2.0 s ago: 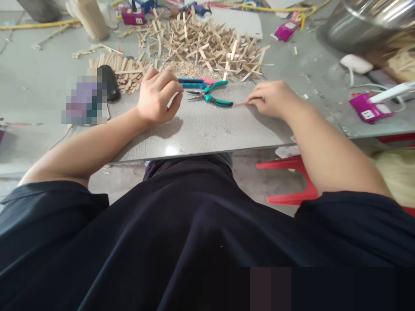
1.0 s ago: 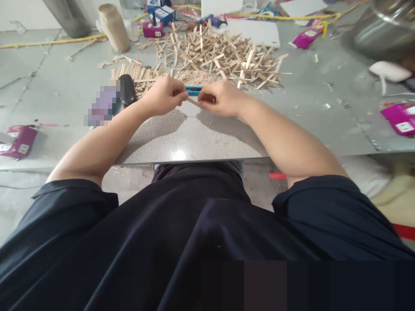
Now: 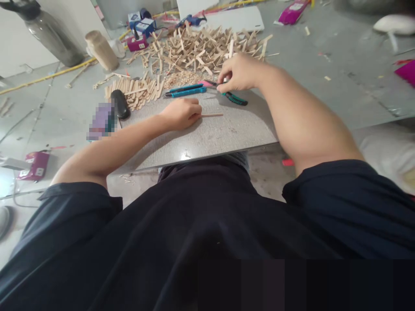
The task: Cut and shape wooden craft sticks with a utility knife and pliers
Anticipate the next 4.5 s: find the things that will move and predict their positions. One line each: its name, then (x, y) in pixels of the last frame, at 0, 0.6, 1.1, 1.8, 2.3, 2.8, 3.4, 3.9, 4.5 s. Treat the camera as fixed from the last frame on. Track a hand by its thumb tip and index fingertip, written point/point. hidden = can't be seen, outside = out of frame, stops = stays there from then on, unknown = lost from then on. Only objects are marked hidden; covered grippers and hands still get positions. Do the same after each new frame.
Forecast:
wooden craft stick: (210, 115) (198, 110) (187, 116) (170, 125) (159, 97) (179, 130) (181, 133) (191, 148) (193, 150)
teal-handled pliers: (231, 92) (233, 78) (263, 30) (231, 102) (239, 98) (235, 100) (228, 103) stops
blue utility knife: (187, 90) (187, 90) (187, 90) (187, 90) (187, 90) (183, 96) (197, 77) (198, 107) (240, 122)
left hand: (197, 114)/(196, 118) (185, 110)/(187, 113) unknown
right hand: (219, 88)/(221, 85) (230, 70)/(233, 68) (257, 5)/(262, 25) (222, 101)/(225, 96) (229, 97)/(231, 92) (188, 103)/(182, 90) (199, 88)/(195, 72) (191, 109)/(206, 95) (209, 117)/(208, 122)

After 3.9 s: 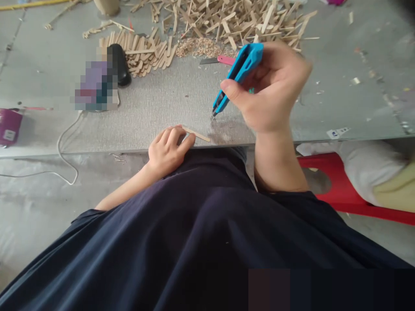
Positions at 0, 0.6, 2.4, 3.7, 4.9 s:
blue utility knife: (238, 76) (274, 110) (217, 112) hidden (242, 130)
left hand: (179, 140)/(193, 138) (178, 140)/(192, 132) (189, 141)/(200, 128) (187, 141)/(191, 138) (188, 146)/(192, 133)
right hand: (220, 80)/(236, 67) (235, 98)/(225, 106) (248, 149)/(247, 144) unknown

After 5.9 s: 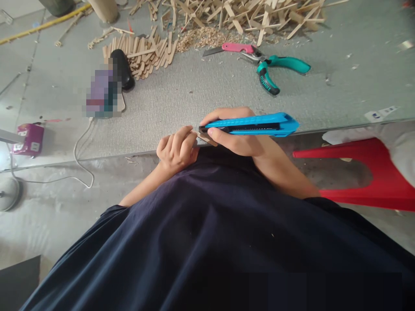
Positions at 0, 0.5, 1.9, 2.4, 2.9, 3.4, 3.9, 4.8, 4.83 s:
blue utility knife: (252, 125) (274, 106) (253, 123) (252, 125) (255, 124) (255, 124) (255, 125) stops
right hand: (208, 131)/(199, 130) (220, 113)/(216, 114) (203, 129)/(203, 128) (203, 130)/(204, 130) (206, 129)/(205, 130) (203, 130)/(206, 131) (204, 129)/(205, 129) (206, 135)/(206, 130) (206, 136)/(206, 130)

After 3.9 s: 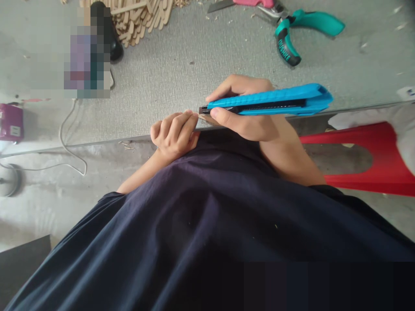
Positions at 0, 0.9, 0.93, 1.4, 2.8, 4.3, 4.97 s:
blue utility knife: (268, 101) (268, 105) (268, 105) (264, 111) (257, 131) (266, 126) (265, 128)
right hand: (205, 109)/(207, 110) (208, 117)/(208, 111) (207, 117)/(207, 111) (207, 117)/(208, 111) (210, 128)/(210, 120) (216, 127)/(217, 121) (217, 130)/(216, 123)

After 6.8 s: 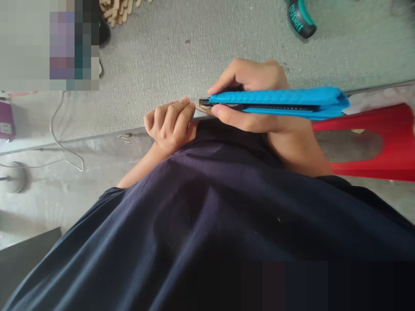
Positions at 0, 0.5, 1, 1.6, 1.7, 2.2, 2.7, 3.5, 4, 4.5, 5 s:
blue utility knife: (277, 102) (275, 102) (275, 105) (274, 109) (275, 108) (284, 105) (293, 97) (283, 99) (281, 100) (281, 100) (279, 105)
right hand: (212, 113)/(210, 103) (213, 115)/(213, 103) (212, 116)/(212, 105) (214, 111)/(212, 106) (215, 112)/(213, 106) (206, 117)/(214, 101) (220, 109)/(221, 101) (216, 110)/(214, 101) (215, 112)/(213, 102) (215, 112)/(212, 100) (214, 112)/(210, 100)

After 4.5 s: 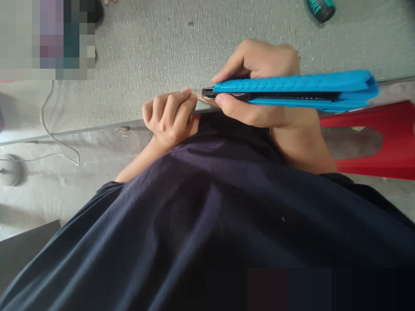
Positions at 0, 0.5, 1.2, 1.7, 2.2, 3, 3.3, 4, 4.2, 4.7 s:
blue utility knife: (293, 91) (289, 97) (288, 101) (292, 97) (305, 80) (291, 90) stops

